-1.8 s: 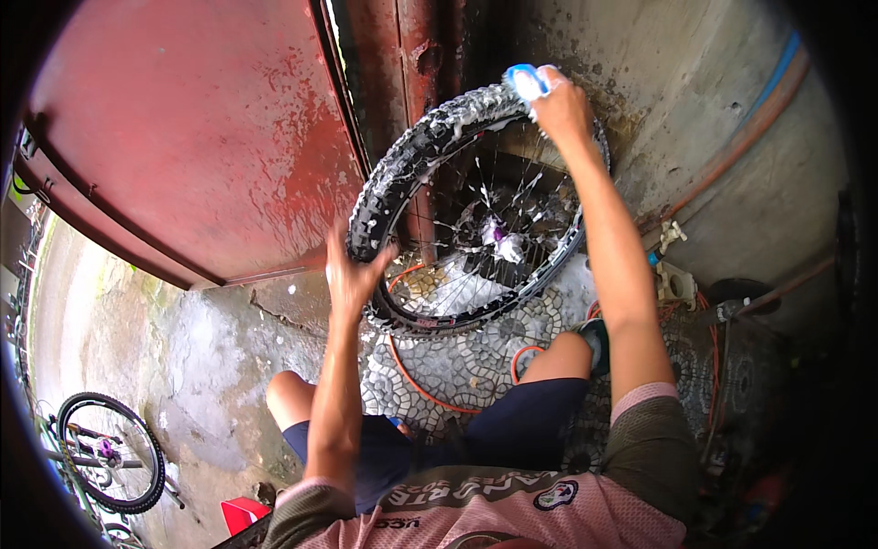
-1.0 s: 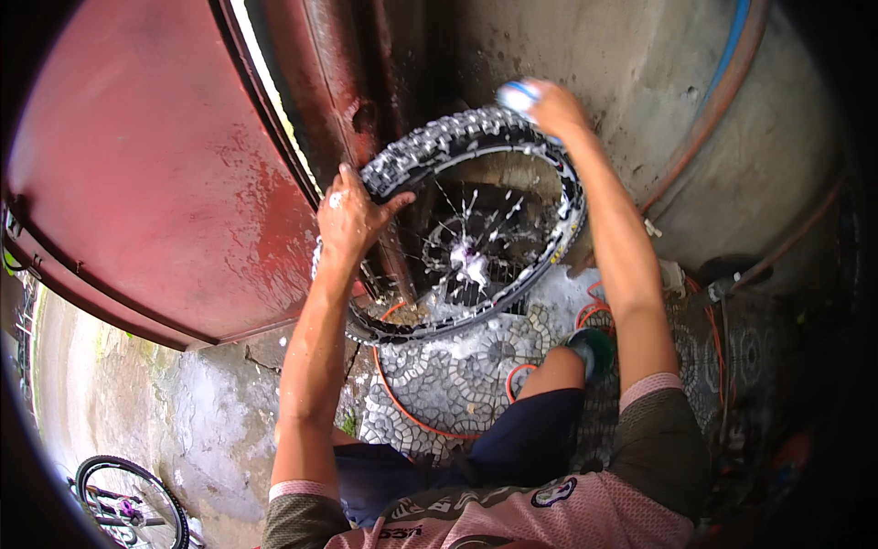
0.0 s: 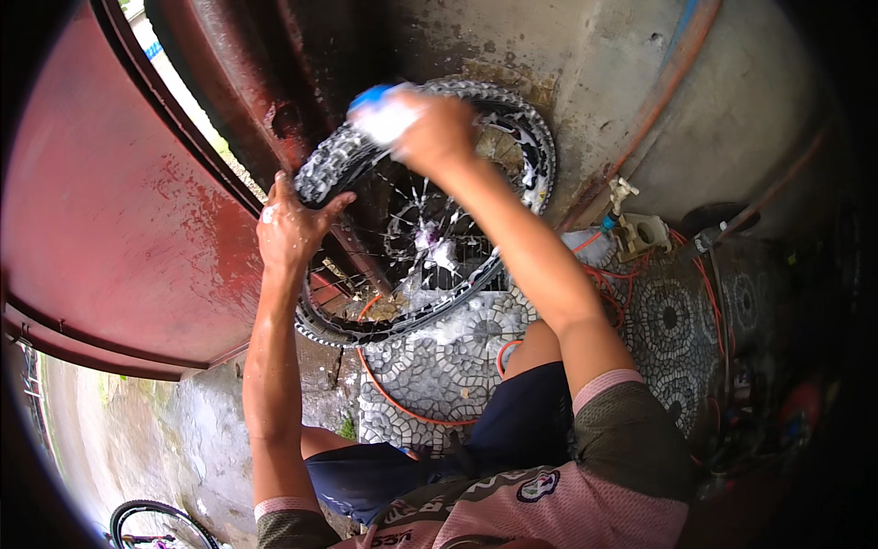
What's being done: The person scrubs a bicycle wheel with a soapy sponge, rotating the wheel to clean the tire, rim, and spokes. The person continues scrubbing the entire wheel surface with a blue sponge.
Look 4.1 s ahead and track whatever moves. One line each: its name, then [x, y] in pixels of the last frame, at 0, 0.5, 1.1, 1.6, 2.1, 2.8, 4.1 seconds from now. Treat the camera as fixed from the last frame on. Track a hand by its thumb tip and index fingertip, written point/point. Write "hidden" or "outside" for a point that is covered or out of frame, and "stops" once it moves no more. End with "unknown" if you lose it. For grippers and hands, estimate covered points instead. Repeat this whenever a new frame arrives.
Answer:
blue scrub brush: [383, 111] [522, 63] [464, 60] [414, 87] [374, 105] [440, 48] [559, 175]
left hand: [353, 191]/[294, 178] [359, 191]/[295, 174] [364, 187]/[299, 166] [364, 186]/[303, 176] [367, 185]/[305, 172] [365, 190]/[304, 181] [336, 204]/[280, 178]
right hand: [419, 107]/[419, 86] [524, 58]/[530, 66] [464, 61]/[469, 57] [407, 82]/[423, 74] [377, 116]/[387, 100] [438, 63]/[443, 56] [557, 159]/[563, 164]

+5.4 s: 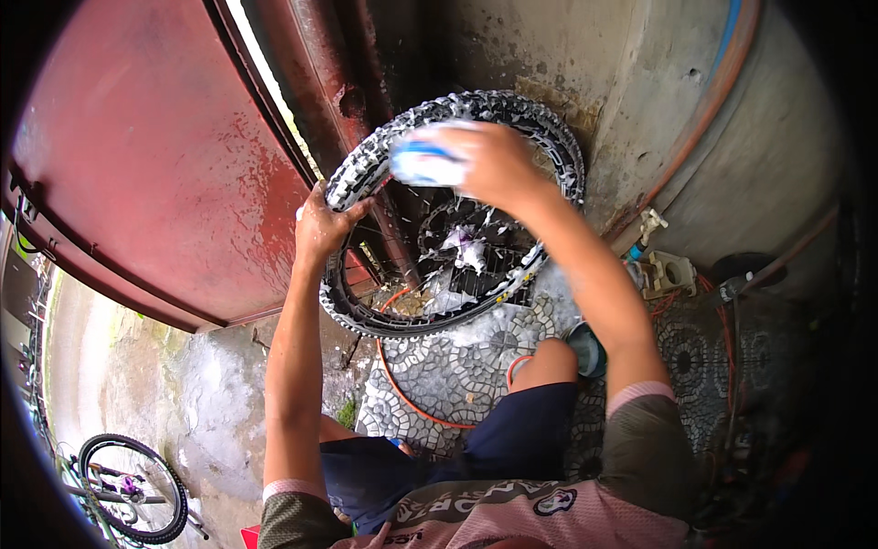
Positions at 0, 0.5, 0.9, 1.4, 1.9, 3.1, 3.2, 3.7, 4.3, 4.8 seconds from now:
soapy bicycle wheel with purple hub: [457, 231] [440, 233] [447, 228] [449, 226] [445, 227] [440, 228] [434, 230] [429, 230] [430, 232] [437, 230]
blue scrub brush: [427, 159] [417, 101] [495, 88] [489, 88] [522, 118] [420, 90] [423, 133] [348, 138] [400, 136] [458, 83]
right hand: [430, 166]/[416, 139] [449, 91]/[447, 86] [499, 90]/[504, 82] [507, 85]/[515, 73] [521, 83]/[538, 90] [420, 100]/[431, 94] [414, 120]/[427, 118] [363, 149]/[366, 138] [409, 146]/[409, 130] [457, 94]/[447, 79]

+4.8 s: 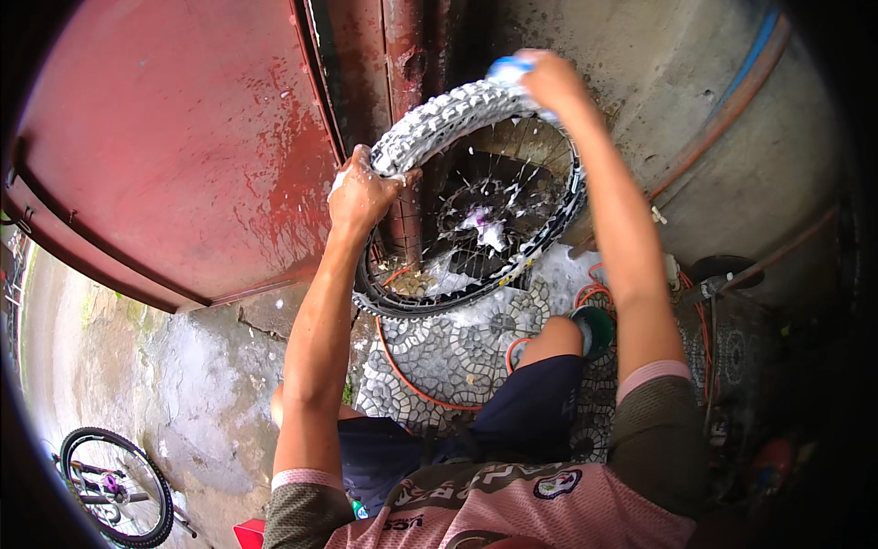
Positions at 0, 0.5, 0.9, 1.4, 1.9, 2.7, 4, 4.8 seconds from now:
soapy bicycle wheel with purple hub: [475, 211] [510, 203] [495, 204] [506, 201] [488, 209] [495, 206] [482, 214] [481, 211]
blue scrub brush: [512, 73] [581, 78] [578, 86] [614, 124] [581, 110] [587, 96] [479, 106] [398, 146]
left hand: [422, 174]/[372, 152] [417, 173]/[367, 149] [413, 174]/[366, 151] [409, 175]/[362, 154] [406, 177]/[356, 156] [415, 173]/[367, 154] [412, 178]/[366, 155] [396, 182]/[355, 160]
right hand: [511, 83]/[499, 66] [541, 76]/[533, 57] [551, 76]/[554, 69] [588, 102]/[590, 101] [573, 94]/[576, 96] [566, 88]/[567, 78] [480, 116]/[484, 107] [430, 150]/[437, 138]

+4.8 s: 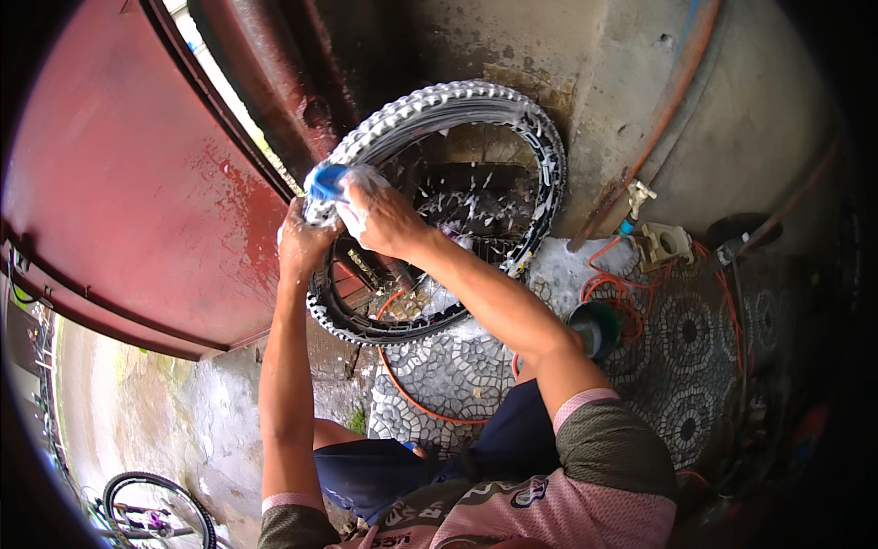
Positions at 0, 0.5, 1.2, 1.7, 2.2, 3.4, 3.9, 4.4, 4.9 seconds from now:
soapy bicycle wheel with purple hub: [439, 226] [447, 224] [465, 207] [438, 224] [452, 211] [426, 228] [421, 235] [440, 223] [446, 219]
blue scrub brush: [332, 185] [426, 125] [577, 170] [499, 292] [526, 278] [347, 267] [336, 269] [345, 293] [336, 272]
left hand: [344, 218]/[309, 203] [340, 220]/[304, 207] [353, 206]/[315, 190] [361, 194]/[320, 180] [352, 208]/[312, 193] [344, 214]/[301, 204] [328, 191]/[313, 194] [332, 185]/[342, 190] [302, 165]/[331, 176]
right hand: [365, 181]/[366, 168] [438, 151]/[444, 121] [555, 161]/[574, 152] [538, 255]/[546, 254] [526, 255]/[541, 252] [339, 278]/[345, 264] [332, 291]/[334, 284] [341, 298]/[332, 293] [332, 265]/[337, 259]

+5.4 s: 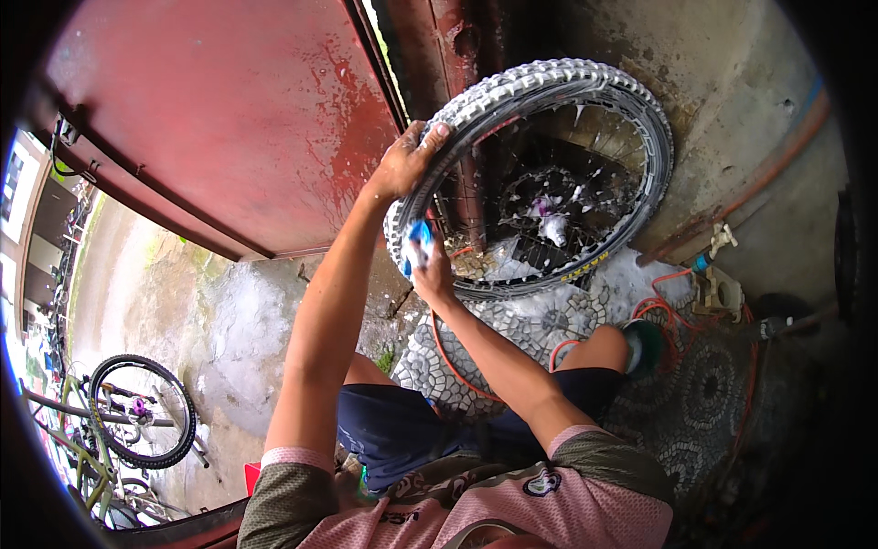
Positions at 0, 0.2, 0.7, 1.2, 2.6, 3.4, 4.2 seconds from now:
soapy bicycle wheel with purple hub: [536, 198] [528, 199] [515, 203] [504, 209] [532, 203] [544, 205] [541, 196]
blue scrub brush: [417, 246] [508, 131] [454, 165] [442, 179] [632, 263] [610, 345] [641, 72]
left hand: [426, 132]/[412, 133] [420, 144]/[396, 142] [424, 138]/[403, 142] [425, 138]/[408, 143] [431, 155]/[398, 145] [490, 141]/[447, 69] [459, 156]/[416, 137]
right hand: [410, 228]/[420, 211] [479, 139]/[476, 135] [435, 178]/[440, 175] [461, 167]/[468, 158] [626, 264]/[634, 262] [608, 344]/[610, 339] [617, 70]/[620, 65]

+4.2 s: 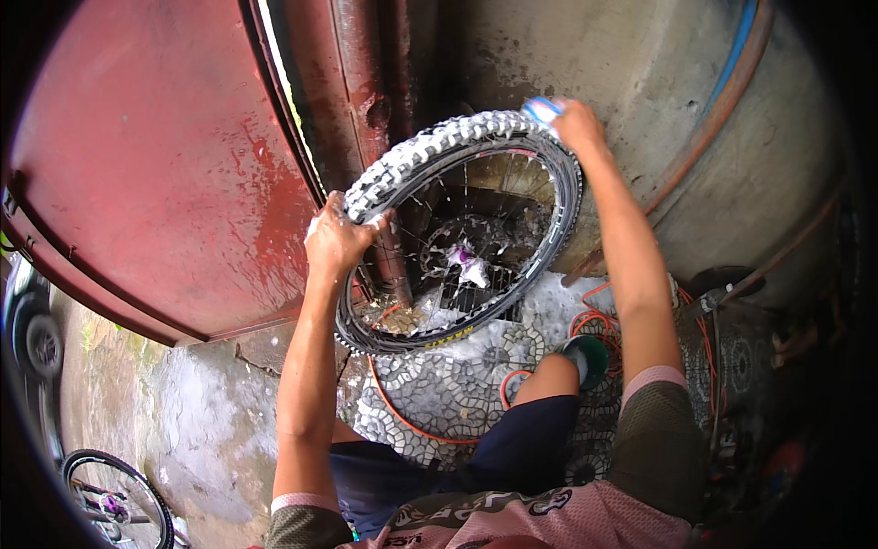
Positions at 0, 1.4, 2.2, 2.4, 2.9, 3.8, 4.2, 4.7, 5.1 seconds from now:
soapy bicycle wheel with purple hub: [460, 247] [459, 251] [450, 254] [437, 254] [443, 248] [452, 251] [448, 246] stops
blue scrub brush: [543, 113] [522, 114] [509, 124] [501, 140] [497, 123] [447, 146] [434, 139] [414, 146] [413, 174]
left hand: [378, 220]/[335, 205] [363, 223]/[321, 204] [371, 225]/[329, 215] [375, 223]/[333, 217] [380, 224]/[341, 218] [372, 235]/[322, 224] [368, 229]/[323, 222] [369, 230]/[325, 223] [368, 231]/[312, 213]
right hand: [521, 115]/[523, 110] [511, 120]/[514, 110] [508, 114]/[520, 120] [498, 114]/[509, 118] [492, 105]/[506, 115] [438, 133]/[449, 134] [429, 132]/[441, 132] [415, 145]/[424, 141] [404, 165]/[416, 161]

